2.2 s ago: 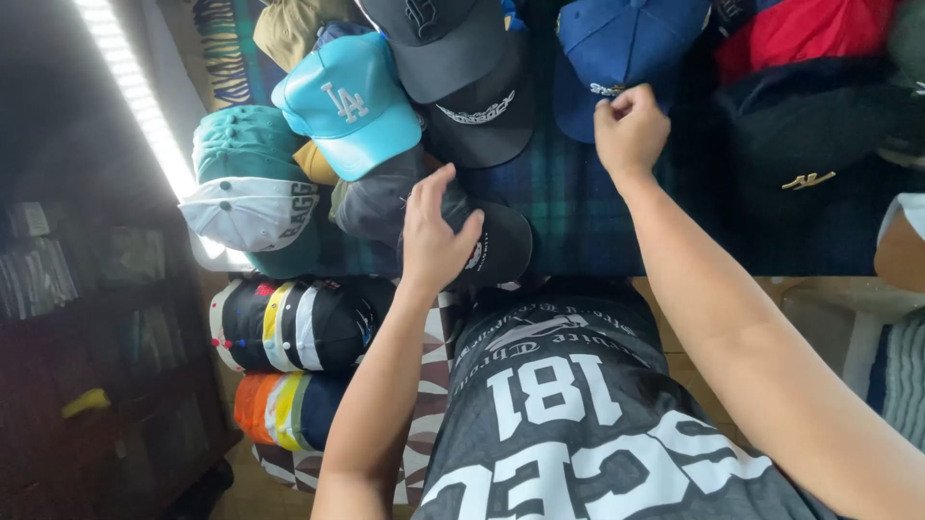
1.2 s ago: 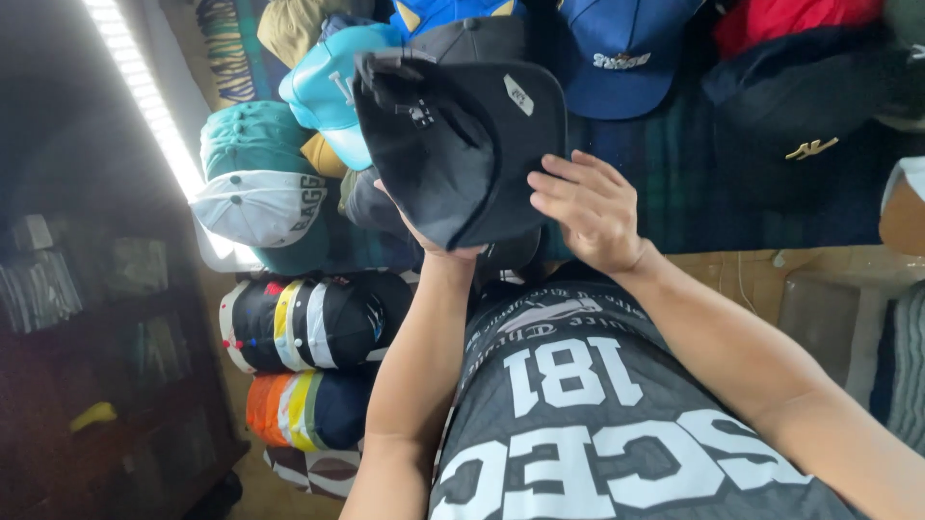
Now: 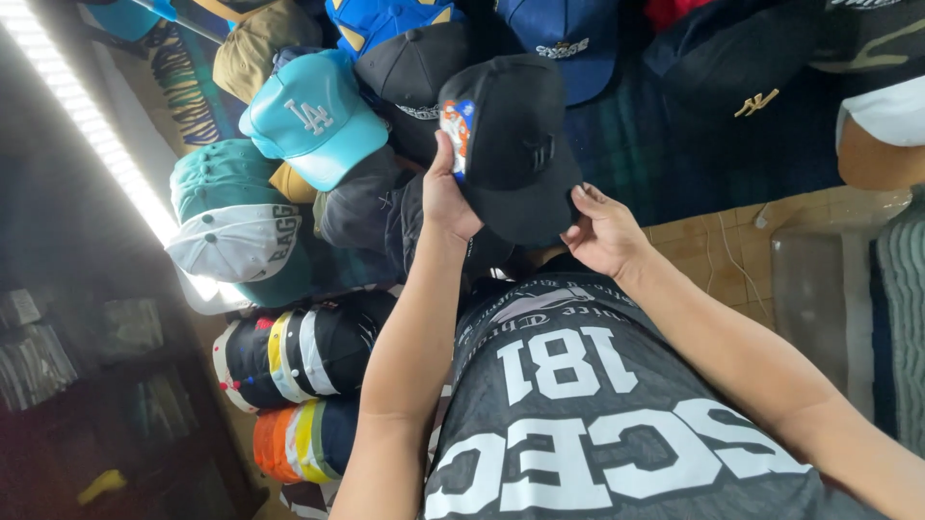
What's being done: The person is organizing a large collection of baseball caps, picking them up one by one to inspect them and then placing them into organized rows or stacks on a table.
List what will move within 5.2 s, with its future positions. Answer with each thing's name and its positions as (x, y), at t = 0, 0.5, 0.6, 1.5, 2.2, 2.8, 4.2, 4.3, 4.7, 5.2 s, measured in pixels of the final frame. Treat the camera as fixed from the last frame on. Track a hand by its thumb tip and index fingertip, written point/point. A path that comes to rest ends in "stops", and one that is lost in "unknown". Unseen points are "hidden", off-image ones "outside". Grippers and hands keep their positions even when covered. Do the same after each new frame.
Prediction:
black cap with colorful side patch: (509, 144) (569, 53) (569, 54) (570, 2) stops
gray Moonrock cap: (412, 79) (412, 79) (412, 79) (441, 67) (644, 90) (685, 106) outside outside (895, 109) (683, 114)
left hand: (442, 124)/(485, 130) (421, 145)/(424, 159) (423, 139)/(419, 155) (471, 157)/(446, 145) (565, 167)/(546, 129) (493, 142)/(541, 116) (620, 160)/(659, 133) (624, 157)/(657, 128) (590, 159)/(627, 137) (521, 154)/(516, 144)
right hand: (570, 186)/(572, 189) (592, 80)/(625, 92) (576, 94)/(627, 89) (523, 121)/(537, 84) (624, 120)/(618, 115) (619, 248)/(622, 171) (822, 84)/(803, 65) (820, 74)/(810, 92) (798, 131)/(840, 52) (646, 157)/(647, 128)

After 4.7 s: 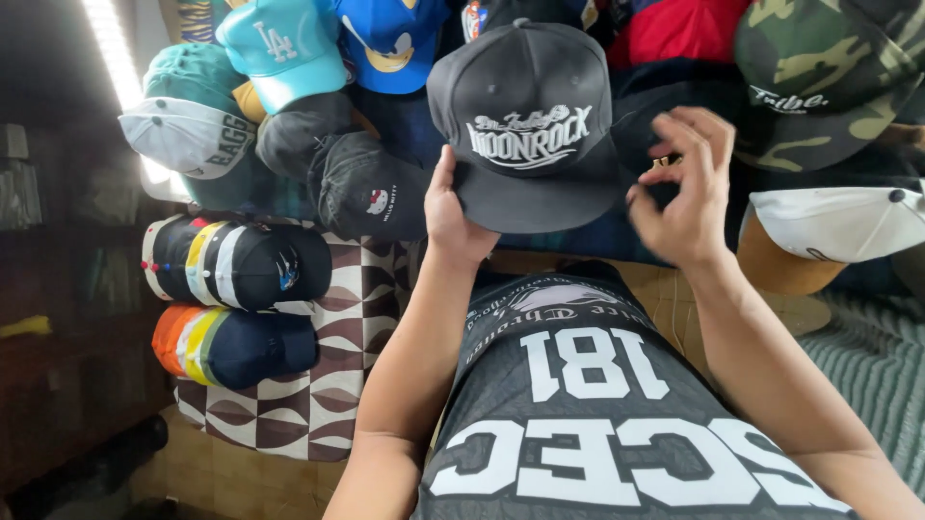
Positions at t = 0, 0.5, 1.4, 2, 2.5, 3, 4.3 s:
gray Moonrock cap: (523, 124) (528, 124) (481, 62) stops
blue Sonic cap with round tag: (390, 39) (390, 39) (394, 11) (357, 7) (520, 34) (449, 34) (750, 203)
blue Sonic cap with green eyes: hidden hidden hidden outside (393, 59) (458, 129) hidden
left hand: (447, 144)/(482, 136) (436, 136)/(445, 130) (382, 58)/(377, 80) (324, 81)/(328, 53) (341, 104)/(354, 61) (407, 117)/(416, 59) (615, 195)/(608, 151)
right hand: (634, 183)/(664, 118) (541, 176)/(553, 152) (491, 187)/(500, 181) (418, 100)/(381, 69) (572, 63)/(579, 115) (489, 141)/(496, 119) (735, 206)/(753, 184)

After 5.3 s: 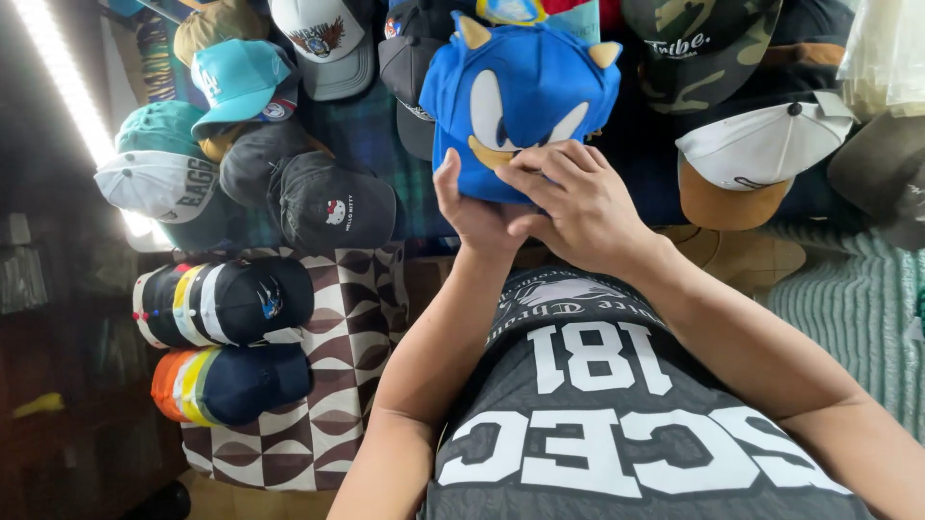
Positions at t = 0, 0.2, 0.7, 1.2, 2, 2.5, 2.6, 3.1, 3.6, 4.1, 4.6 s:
blue Sonic cap with round tag: (520, 108) (487, 104) (398, 133) (372, 90) (203, 29) stops
turquoise LA cap: (238, 82) (238, 82) (238, 82) (238, 82) (166, 62) (218, 77) (216, 77) (358, 93) (465, 138) (386, 168) (386, 168)
denim blue Barcelona cap: (279, 105) (279, 105) (279, 105) (279, 105) (279, 105) (279, 105) (279, 105) (279, 105) (253, 79) (305, 83) (374, 74)
left hand: (438, 148)/(490, 100) (433, 160)/(457, 104) (393, 162)/(428, 162) (290, 139)/(257, 123) (92, 75)/(100, 64) (152, 114)/(169, 104) (140, 116)/(159, 103) (296, 155)/(284, 134) (237, 105)/(216, 113) (291, 151)/(269, 137) (230, 153)/(225, 151)
right hand: (502, 228)/(502, 168) (605, 133)/(642, 99) (495, 173)/(510, 141) (435, 139)/(479, 135) (368, 107)/(382, 111) (219, 68)/(239, 73) (242, 36)/(272, 58) (387, 126)/(383, 90) (457, 168)/(471, 194) (359, 154)/(360, 137) (341, 72)/(350, 56)

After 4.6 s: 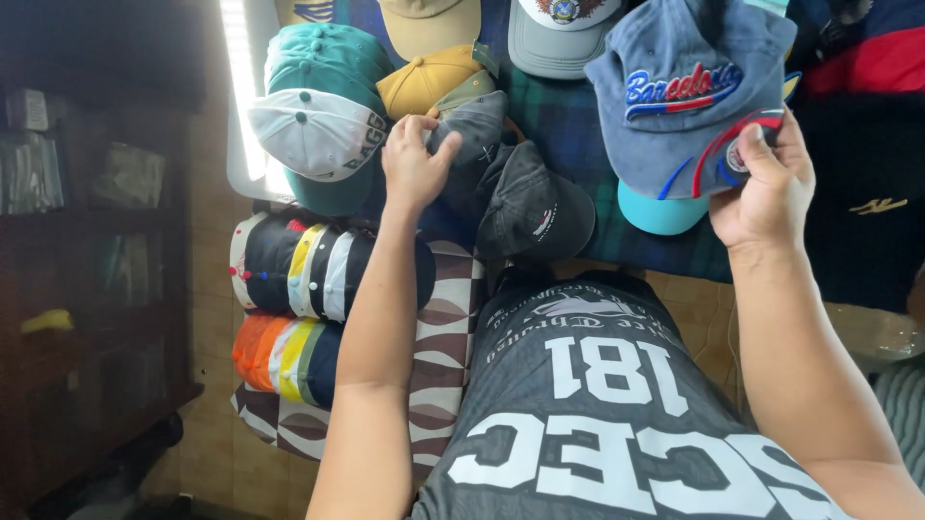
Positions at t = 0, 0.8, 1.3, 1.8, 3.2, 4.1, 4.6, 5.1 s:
denim blue Barcelona cap: (694, 98) (690, 102) (664, 110) (609, 133) hidden (578, 110) stops
mustard cap with headdress logo: (429, 79) (443, 66) (437, 14) (398, 30) (745, 121) outside (787, 234) (785, 264)
left hand: (454, 138)/(435, 129) (447, 101)/(423, 59) (415, 11)/(414, 21) outside (613, 107)/(688, 80) (787, 286)/(788, 255) (708, 309)/(693, 276) (509, 221)/(471, 203)
right hand: (747, 120)/(749, 95) (733, 125)/(750, 88) (697, 136)/(725, 97) (652, 144)/(690, 94) (764, 230)/(771, 188) outside (804, 260)/(808, 219) (794, 304)/(784, 264)

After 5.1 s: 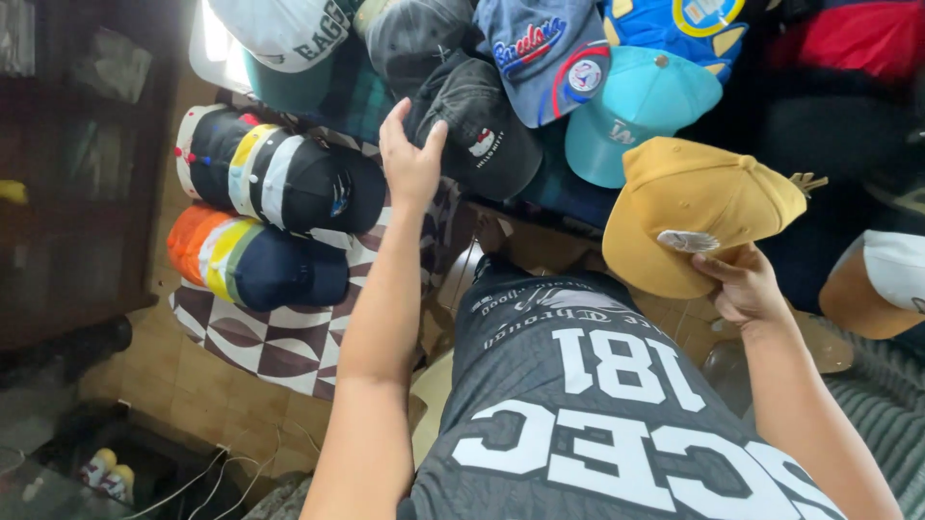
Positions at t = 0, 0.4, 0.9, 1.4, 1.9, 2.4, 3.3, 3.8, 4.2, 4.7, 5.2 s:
mustard cap with headdress logo: (694, 214) (611, 189) (620, 187) (533, 109) (391, 182) (367, 195) (446, 51) (430, 45) stops
dark gray cap bunch with Hello Kitty logo: (460, 101) (449, 93) (441, 96) (344, 164) (274, 132) (275, 144) outside outside stops
olive patterned cap with tan brim: (409, 3) (409, 3) (409, 3) (409, 3) (409, 3) (431, 38) (732, 8) (755, 86) (780, 103) (898, 120) (880, 164)
left hand: (439, 125)/(407, 102) (435, 105)/(433, 66) (422, 125)/(418, 107) (317, 192)/(310, 165) (286, 179)/(296, 161) (318, 191)/(307, 184) (398, 21)/outside (579, 68)/outside (750, 28)/(742, 11) (841, 148)/(835, 155) (814, 121)/(851, 111)
right hand: (697, 259)/(700, 224) (617, 207)/(626, 180) (611, 208)/(619, 186) (520, 112)/(520, 82) (384, 136)/(388, 106) (450, 66)/(486, 102) (754, 78)/(775, 76) (773, 156)/(792, 109) (911, 182)/(813, 179) outside/(891, 203) outside

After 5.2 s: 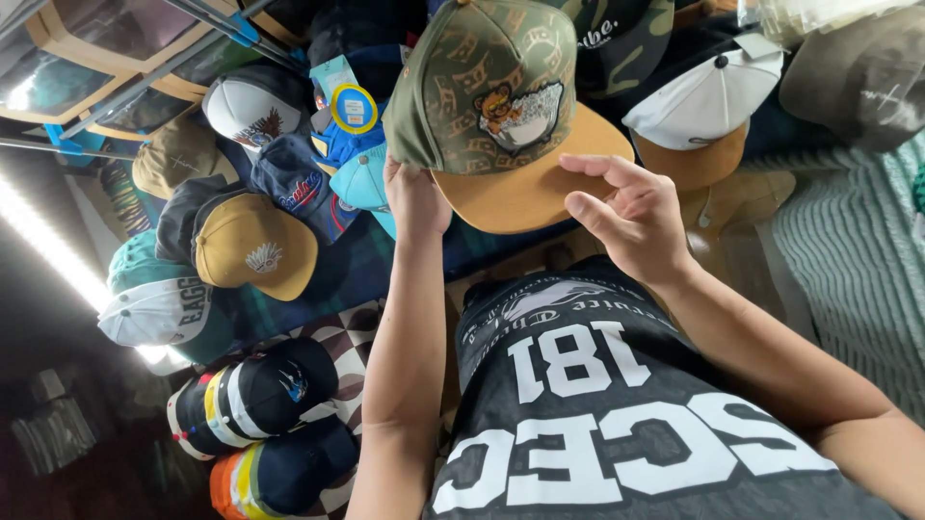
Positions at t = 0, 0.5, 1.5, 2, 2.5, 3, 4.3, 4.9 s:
turquoise LA cap: (364, 185) (364, 185) (364, 185) (364, 185) (412, 177) (429, 140) (396, 115) (396, 115)
olive patterned cap with tan brim: (499, 116) (491, 126) (499, 260) (549, 235) (579, 210) (480, 217) (385, 169) (385, 169)
black cap with gold NY logo: (540, 108) (540, 108) (540, 108) (540, 108) (540, 108) (540, 108) (500, 123) (502, 139)
left hand: (420, 138)/(421, 122) (417, 162)/(453, 143) (453, 254)/(459, 242) (457, 269)/(455, 257) (420, 190)/(357, 135) (428, 158)/(386, 110) (482, 196)/(436, 134) (392, 171)/(448, 137)
right hand: (570, 207)/(567, 172) (583, 185)/(613, 150) (537, 277)/(550, 255) (586, 253)/(600, 236) (615, 226)/(619, 204) (520, 223)/(515, 205) (511, 201)/(539, 196) (523, 213)/(527, 228)

